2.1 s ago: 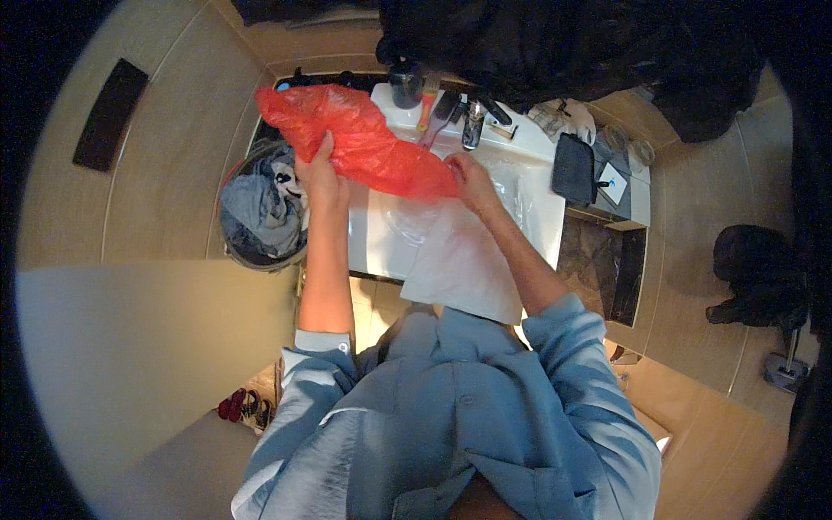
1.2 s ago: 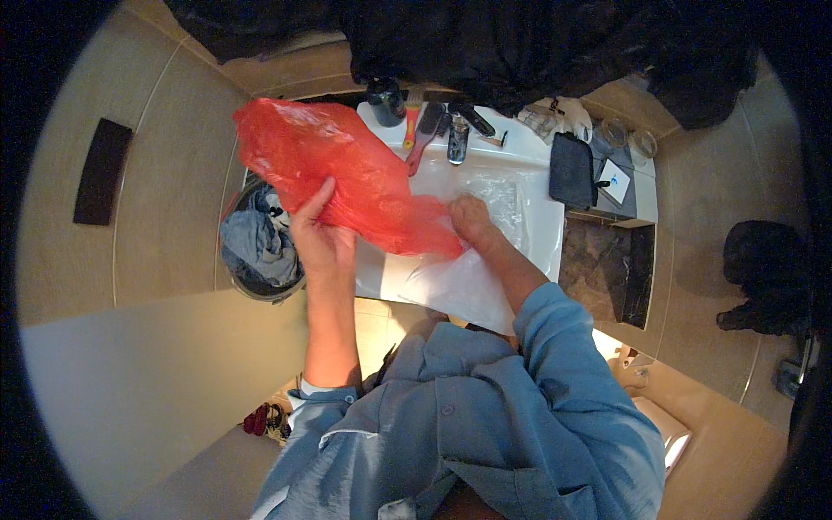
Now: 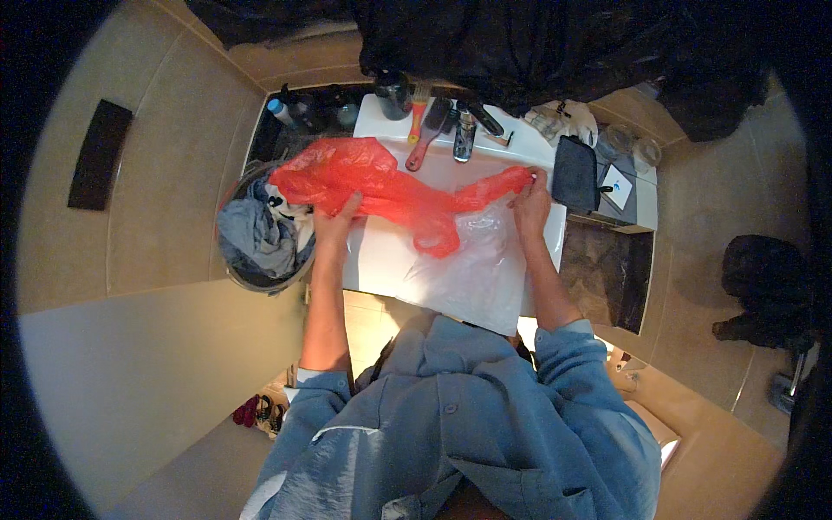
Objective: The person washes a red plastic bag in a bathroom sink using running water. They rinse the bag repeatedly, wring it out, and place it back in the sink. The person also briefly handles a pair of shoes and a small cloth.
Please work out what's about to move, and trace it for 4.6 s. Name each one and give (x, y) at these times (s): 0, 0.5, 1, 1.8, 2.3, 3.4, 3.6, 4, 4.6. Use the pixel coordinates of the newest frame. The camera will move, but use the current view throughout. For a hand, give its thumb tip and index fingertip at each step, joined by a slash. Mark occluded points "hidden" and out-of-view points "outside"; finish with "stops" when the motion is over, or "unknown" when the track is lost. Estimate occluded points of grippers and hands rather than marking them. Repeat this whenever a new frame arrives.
red plastic bag: (383, 188) (396, 192) (416, 191) (426, 188) (468, 207) (435, 210) (456, 213) (450, 210) (428, 211)
left hand: (359, 195)/(345, 183) (395, 207)/(402, 210) (395, 230)/(392, 220) (439, 236)/(439, 227) (449, 212)/(430, 199) (399, 214)/(387, 193) (452, 199)/(452, 172) (444, 186)/(436, 189) (417, 175)/(417, 181)
right hand: (521, 189)/(527, 172) (474, 209)/(469, 191) (500, 185)/(497, 178) (496, 208)/(494, 203) (516, 159)/(516, 158) (458, 180)/(460, 182) (452, 171)/(452, 172) (458, 168)/(458, 162) (475, 240)/(463, 222)

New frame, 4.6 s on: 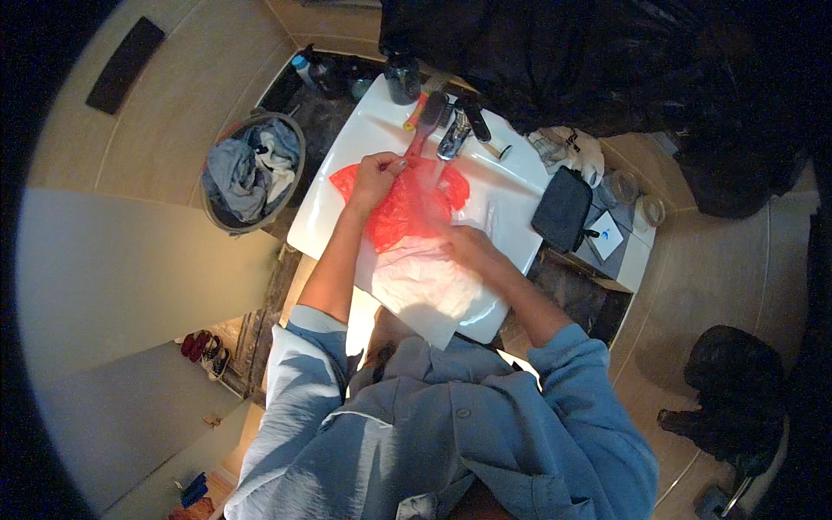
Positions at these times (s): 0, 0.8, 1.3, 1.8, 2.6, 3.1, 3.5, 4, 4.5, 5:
red plastic bag: (406, 201) (400, 219) (416, 201) (426, 212) (400, 217) (402, 217) (423, 223) (418, 220) (424, 224) (431, 227)
left hand: (404, 163)/(403, 169) (392, 185)/(388, 187) (352, 178)/(347, 186) (382, 192)/(367, 183) (347, 212)/(372, 197) (442, 267)/(442, 253) (441, 255)/(435, 251) (421, 249)/(422, 252) (327, 253)/(334, 251) (381, 215)/(377, 185)
right hand: (444, 245)/(438, 223) (424, 214)/(430, 205) (504, 178)/(500, 165) (472, 210)/(469, 191) (434, 246)/(434, 226) (444, 216)/(441, 208) (485, 229)/(490, 213) (437, 246)/(437, 232) (519, 188)/(512, 179) (518, 187)/(521, 184)

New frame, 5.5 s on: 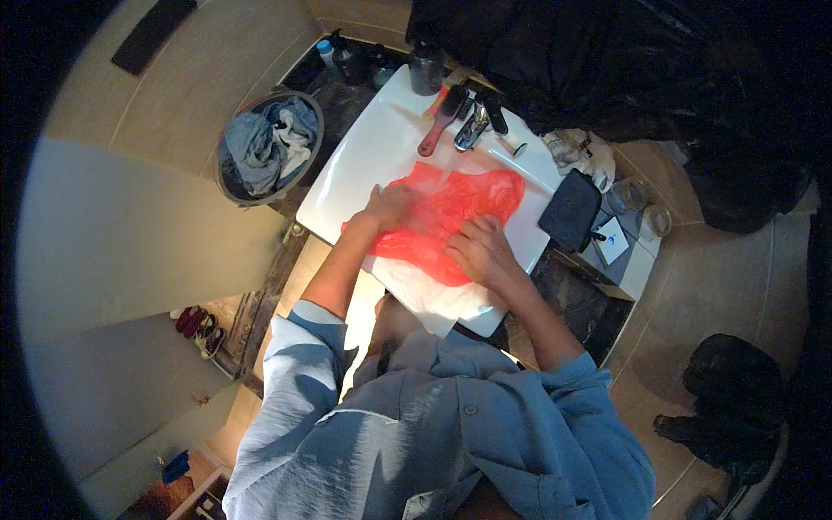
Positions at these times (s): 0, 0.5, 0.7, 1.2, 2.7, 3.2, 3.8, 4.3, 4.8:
red plastic bag: (439, 218) (423, 207) (418, 202) (399, 190) (447, 212) (453, 214) (455, 212) (433, 186) (425, 189)
left hand: (417, 226)/(418, 201) (389, 138)/(394, 144) (380, 133)/(384, 145) (451, 207)/(453, 193) (436, 214)/(434, 203) (437, 207)/(443, 186) (445, 208)/(441, 209) (390, 139)/(390, 142) (357, 159)/(363, 155)
right hand: (449, 255)/(450, 241) (461, 215)/(470, 197) (447, 193)/(452, 169) (457, 194)/(451, 169) (471, 218)/(471, 206) (489, 267)/(482, 245) (483, 250)/(483, 236) (480, 219)/(478, 194) (450, 242)/(436, 226)

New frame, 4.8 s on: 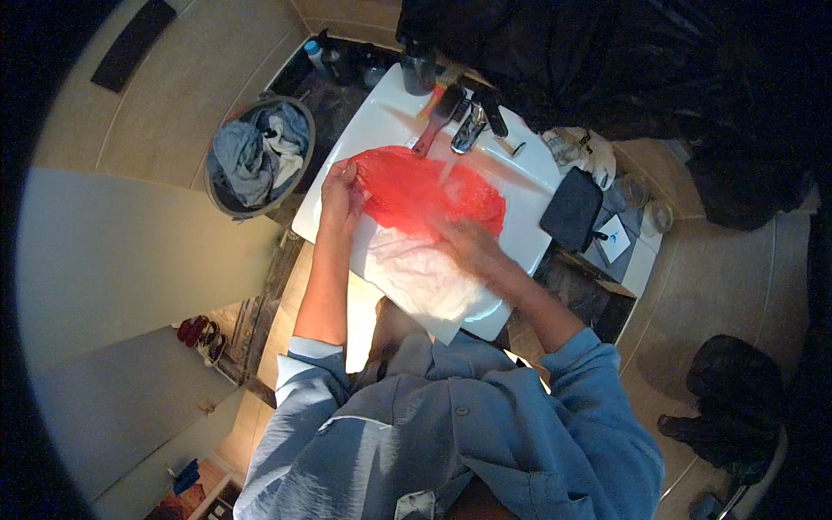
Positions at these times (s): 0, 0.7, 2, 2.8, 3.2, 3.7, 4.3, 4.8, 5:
red plastic bag: (422, 192) (406, 189) (433, 202) (419, 133) (383, 156) (385, 147) (393, 162) (394, 169) (394, 179)
left hand: (351, 164)/(356, 159) (436, 225)/(448, 202) (415, 181)/(419, 172) (380, 52)/(355, 70) (273, 111)/(272, 132) (314, 161)/(299, 155) (370, 176)/(376, 186) (367, 175)/(369, 179) (361, 175)/(363, 174)
right hand: (449, 245)/(435, 229) (450, 194)/(453, 186) (522, 187)/(523, 189) (473, 190)/(473, 174) (527, 173)/(528, 166) (358, 205)/(374, 201) (395, 209)/(405, 215) (418, 203)/(423, 183) (417, 209)/(419, 192)

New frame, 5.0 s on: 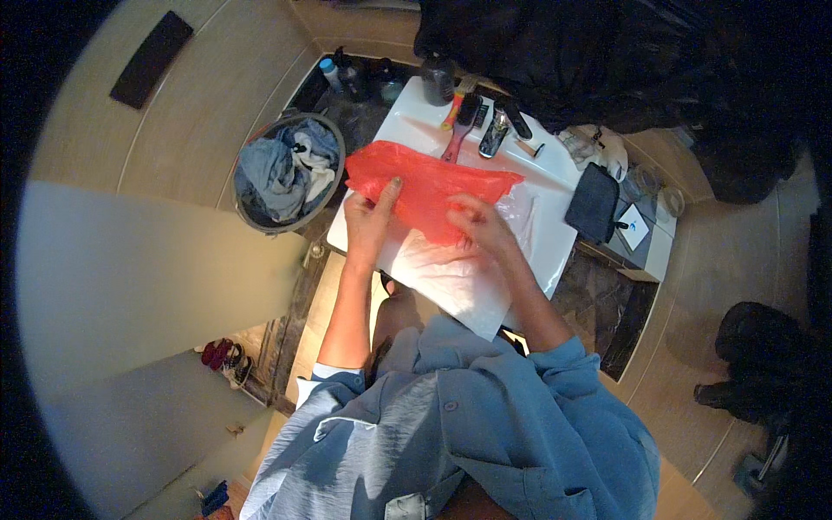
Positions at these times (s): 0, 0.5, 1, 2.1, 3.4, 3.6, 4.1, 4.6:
red plastic bag: (426, 186) (442, 181) (440, 185) (424, 188) (386, 186) (401, 187) stops
left hand: (397, 183)/(398, 183) (378, 171)/(372, 182) (410, 187)/(410, 181) (342, 161)/(346, 163) (455, 214)/(448, 178) (454, 229)/(449, 197) (461, 156)/(459, 156) (463, 135)/(451, 115)
right hand: (450, 214)/(449, 198) (502, 159)/(509, 156) (490, 172)/(505, 158) (522, 194)/(521, 186) (461, 195)/(460, 192) (473, 189)/(473, 184) (485, 193)/(483, 184) (488, 198)/(486, 191)

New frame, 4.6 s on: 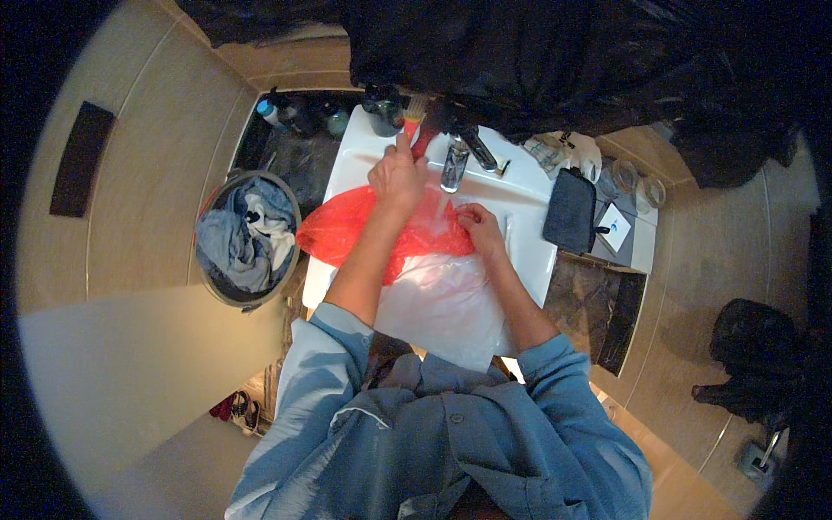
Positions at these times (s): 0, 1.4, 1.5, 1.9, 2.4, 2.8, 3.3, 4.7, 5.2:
red plastic bag: (370, 227) (370, 226) (370, 226) (370, 226) (378, 225) (376, 223) (390, 223) (430, 240) (454, 240)
bunch of shoe brushes: (419, 136) (425, 207) (452, 212) (615, 251) (640, 234) (641, 244) stops
left hand: (422, 161)/(405, 141) (418, 247)/(423, 236) (442, 268)/(445, 250) (546, 310)/(552, 283) (438, 255)/(431, 230) (434, 257)/(429, 238) (394, 225)/(390, 228) (506, 309)/(520, 283) (367, 224)/(366, 197)
right hand: (459, 218)/(456, 211) (428, 247)/(425, 224) (438, 258)/(434, 235) (594, 265)/(593, 254) (631, 251)/(642, 250) (594, 241)/(602, 227) (470, 224)/(468, 217) (506, 253)/(500, 254) (541, 229)/(539, 232)

